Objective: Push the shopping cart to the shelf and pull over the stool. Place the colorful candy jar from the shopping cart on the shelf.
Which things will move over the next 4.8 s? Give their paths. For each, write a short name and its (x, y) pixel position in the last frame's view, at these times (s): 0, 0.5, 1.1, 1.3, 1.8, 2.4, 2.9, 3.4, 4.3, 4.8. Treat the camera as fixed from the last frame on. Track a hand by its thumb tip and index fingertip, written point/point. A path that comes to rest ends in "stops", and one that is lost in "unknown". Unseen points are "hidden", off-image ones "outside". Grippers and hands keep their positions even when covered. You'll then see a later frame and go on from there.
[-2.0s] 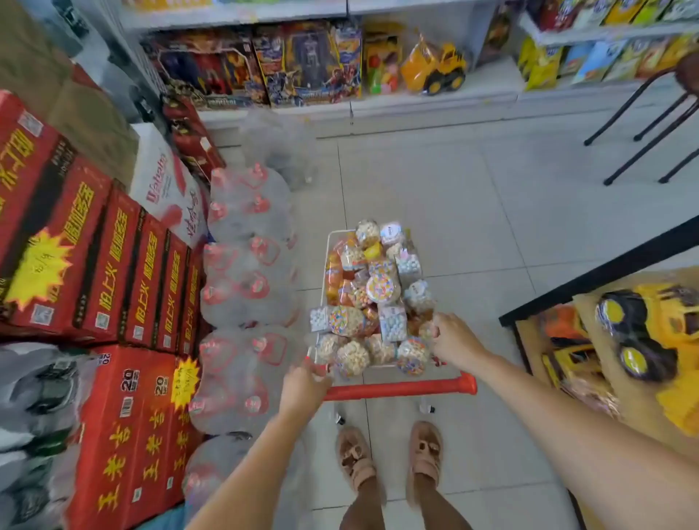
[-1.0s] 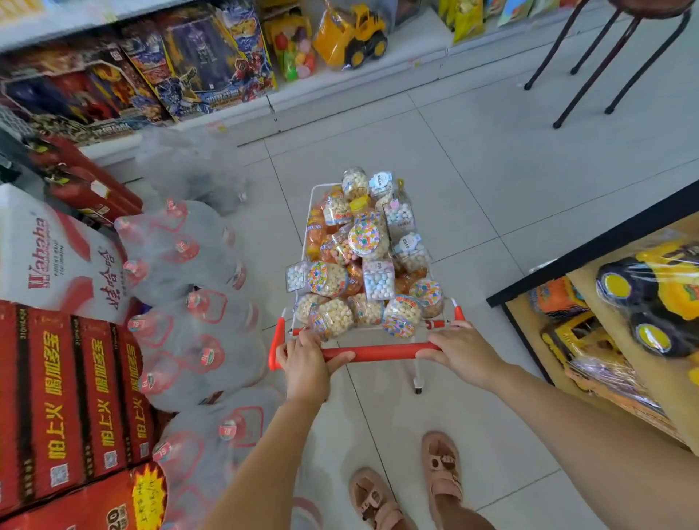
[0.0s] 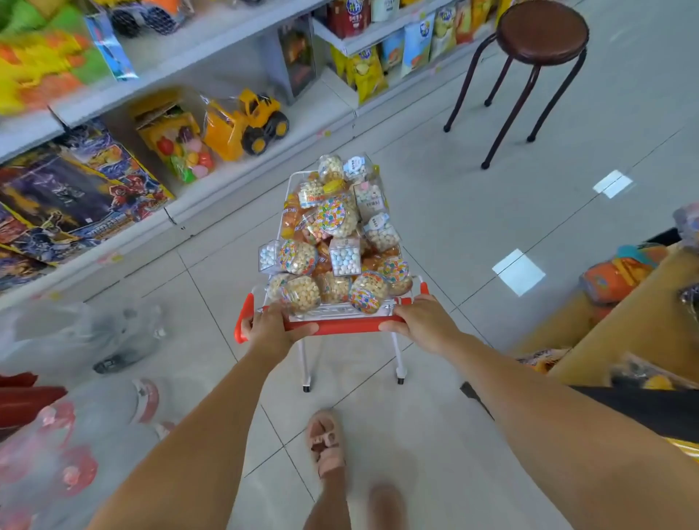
small shopping cart with red handle: (333, 251) (365, 175) (403, 107) (416, 94) (437, 64) (427, 59) (420, 62) (417, 60) (457, 56) (460, 30)
round brown stool: (542, 33) (542, 33) (542, 33) (542, 33) (542, 33) (542, 33) (548, 28) (542, 51) (568, 51) (568, 51)
left hand: (316, 321)/(286, 325) (347, 205)/(318, 208) (403, 111)/(363, 122) (420, 88)/(381, 109) (444, 53)/(413, 75) (440, 47)/(412, 65) (441, 50)/(411, 43) (419, 44)/(398, 35) (442, 13)/outside outside
right hand: (379, 325)/(404, 321) (405, 194)/(419, 217) (461, 92)/(464, 128) (471, 78)/(482, 107) (499, 32)/(502, 67) (477, 26)/(481, 56) outside (518, 30)/(497, 30) outside outside

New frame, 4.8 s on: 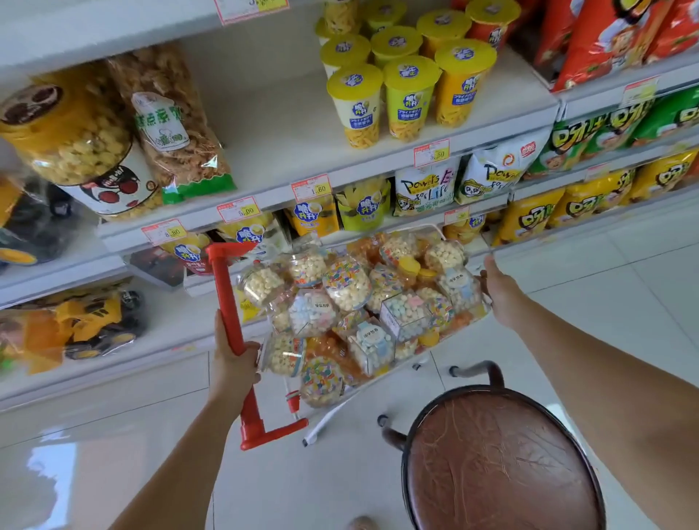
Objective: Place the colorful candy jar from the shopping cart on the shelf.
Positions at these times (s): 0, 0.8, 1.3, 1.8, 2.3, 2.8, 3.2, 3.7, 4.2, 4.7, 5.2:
small shopping cart with red handle: (349, 317) (435, 282) (466, 276) (442, 291) stops
round candy jar with colorful lid: (263, 284) (263, 284) (263, 284) (263, 284) (395, 242) (387, 232) (340, 190) (261, 143) (246, 113) (231, 97) (228, 94)
round candy jar with colorful lid: (308, 268) (308, 268) (308, 268) (441, 230) (437, 229) (439, 226) (405, 196) (278, 105) (277, 101) (260, 89) (258, 89)
round candy jar with colorful lid: (347, 284) (444, 245) (470, 240) (503, 236) stops
left hand: (251, 353)/(223, 307) (350, 321)/(318, 275) (376, 310)/(344, 262) (401, 230)/(381, 213) (406, 228)/(396, 222) (426, 239)/(388, 219) (380, 194)/(337, 174) (280, 139)/(238, 131) (247, 123)/(230, 117) (253, 113)/(237, 108) (261, 131)/(262, 115)
right hand: (485, 253)/(468, 281) (420, 252)/(447, 225) (458, 263)/(468, 221) (448, 218)/(444, 189) (434, 215)/(436, 193) (433, 223)/(438, 206) (407, 205)/(402, 170) (286, 111)/(267, 76) (279, 115)/(290, 103) (273, 113)/(266, 106) (282, 106)/(275, 105)

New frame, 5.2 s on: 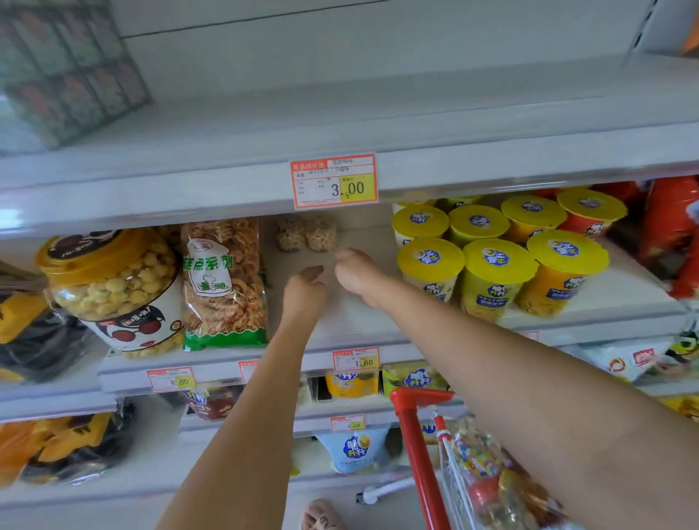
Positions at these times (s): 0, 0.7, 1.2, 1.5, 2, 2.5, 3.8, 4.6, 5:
round candy jar with colorful lid: outside outside (659, 514) (664, 429) (638, 422) (589, 374) (354, 296) stops
round candy jar with colorful lid: (476, 448) (476, 448) (477, 455) (477, 459) (476, 438) (474, 390) (315, 300) (310, 296) (310, 296)
left hand: (314, 286)/(320, 267) outside (532, 435)/(513, 414) (507, 434)/(480, 431) (512, 472)/(464, 430) (467, 385)/(500, 398) (328, 301)/(298, 274) (320, 296)/(291, 273) (320, 295)/(292, 272)
right hand: (343, 267)/(335, 262) (614, 490)/(679, 486) outside/(638, 460) (698, 456)/(664, 396) (671, 447)/(648, 393) (629, 383)/(607, 350) (314, 226)/(317, 222) (321, 226)/(327, 213) (298, 217)/(299, 204)

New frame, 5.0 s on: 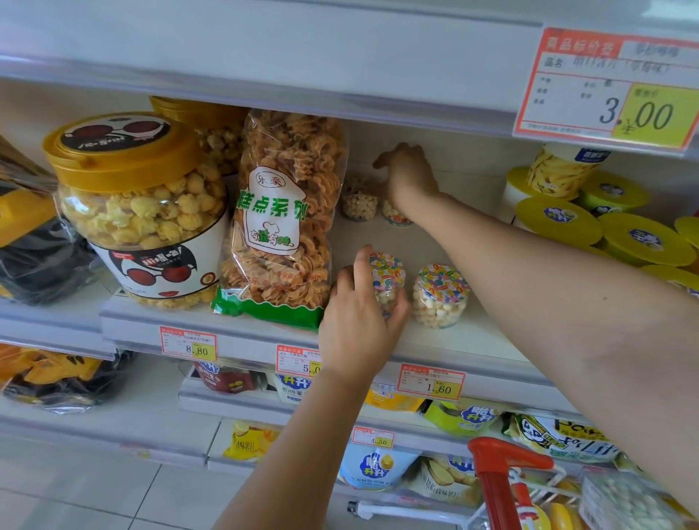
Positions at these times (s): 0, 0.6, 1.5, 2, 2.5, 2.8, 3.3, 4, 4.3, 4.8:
round candy jar with colorful lid: (439, 295) (439, 295) (439, 295) (445, 298) (451, 285) (450, 283) (445, 275) (442, 273) (441, 271) (423, 246)
round candy jar with colorful lid: (383, 281) (383, 283) (383, 281) (394, 289) (410, 293) (394, 298) (397, 287) (395, 283) (394, 281) (379, 243)
left hand: (405, 285)/(368, 245) (403, 285)/(365, 245) (403, 288)/(354, 246) (417, 308)/(375, 251) (414, 310)/(413, 247) (402, 316)/(392, 246) (401, 285)/(395, 236) (417, 270)/(358, 270) (420, 271)/(385, 237) (384, 262)/(348, 249)
right hand: (375, 178)/(378, 164) (339, 192)/(343, 174) (371, 191)/(370, 191) (431, 312)/(462, 276) (455, 299)/(443, 251) (449, 283)/(438, 217) (467, 264)/(423, 240) (461, 253)/(420, 231) (460, 250)/(419, 231) (432, 250)/(461, 217)

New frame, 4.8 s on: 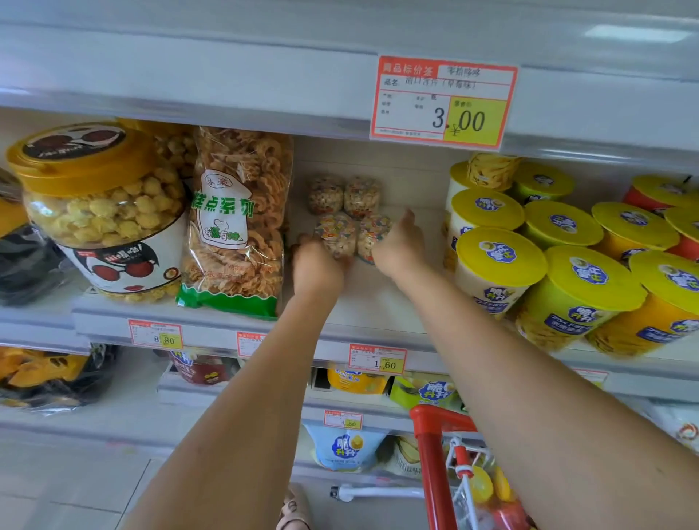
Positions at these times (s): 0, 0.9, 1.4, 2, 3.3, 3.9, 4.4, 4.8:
round candy jar with colorful lid: (375, 237) (364, 218) (361, 219) stops
round candy jar with colorful lid: (334, 236) (325, 215) (323, 213) (319, 218) stops
left hand: (340, 253)/(308, 243) (327, 230)/(303, 228) (325, 236)/(319, 236) (378, 316)/(385, 316) outside outside outside outside
right hand: (382, 241)/(410, 209) (359, 237)/(373, 225) (362, 242)/(376, 218) (419, 322)/(417, 312) outside outside outside outside

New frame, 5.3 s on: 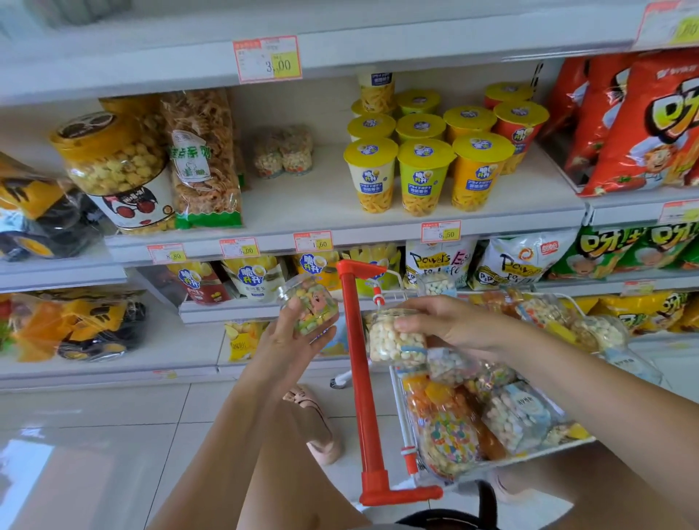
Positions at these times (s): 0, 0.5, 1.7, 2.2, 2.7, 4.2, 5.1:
round jar of pastel candies: (309, 306) (293, 190) (284, 186) (262, 174) (251, 171) (299, 176) (299, 176)
round candy jar with colorful lid: (395, 339) (371, 161) (337, 202) stops
round candy jar with colorful lid: (529, 352) (529, 352) hidden hidden hidden (544, 347) (466, 267)
left hand: (307, 297)/(323, 294) (308, 189)/(283, 178) (294, 192)/(275, 182) (275, 207)/(278, 223) (272, 207)/(279, 222) (517, 365)/(556, 328) (472, 280)/(454, 248)
right hand: (387, 333)/(384, 323) (355, 164)/(363, 126) (276, 187)/(286, 181) (249, 182)/(277, 176) (253, 174)/(274, 177) (635, 315)/(630, 314) (537, 307)/(540, 294)

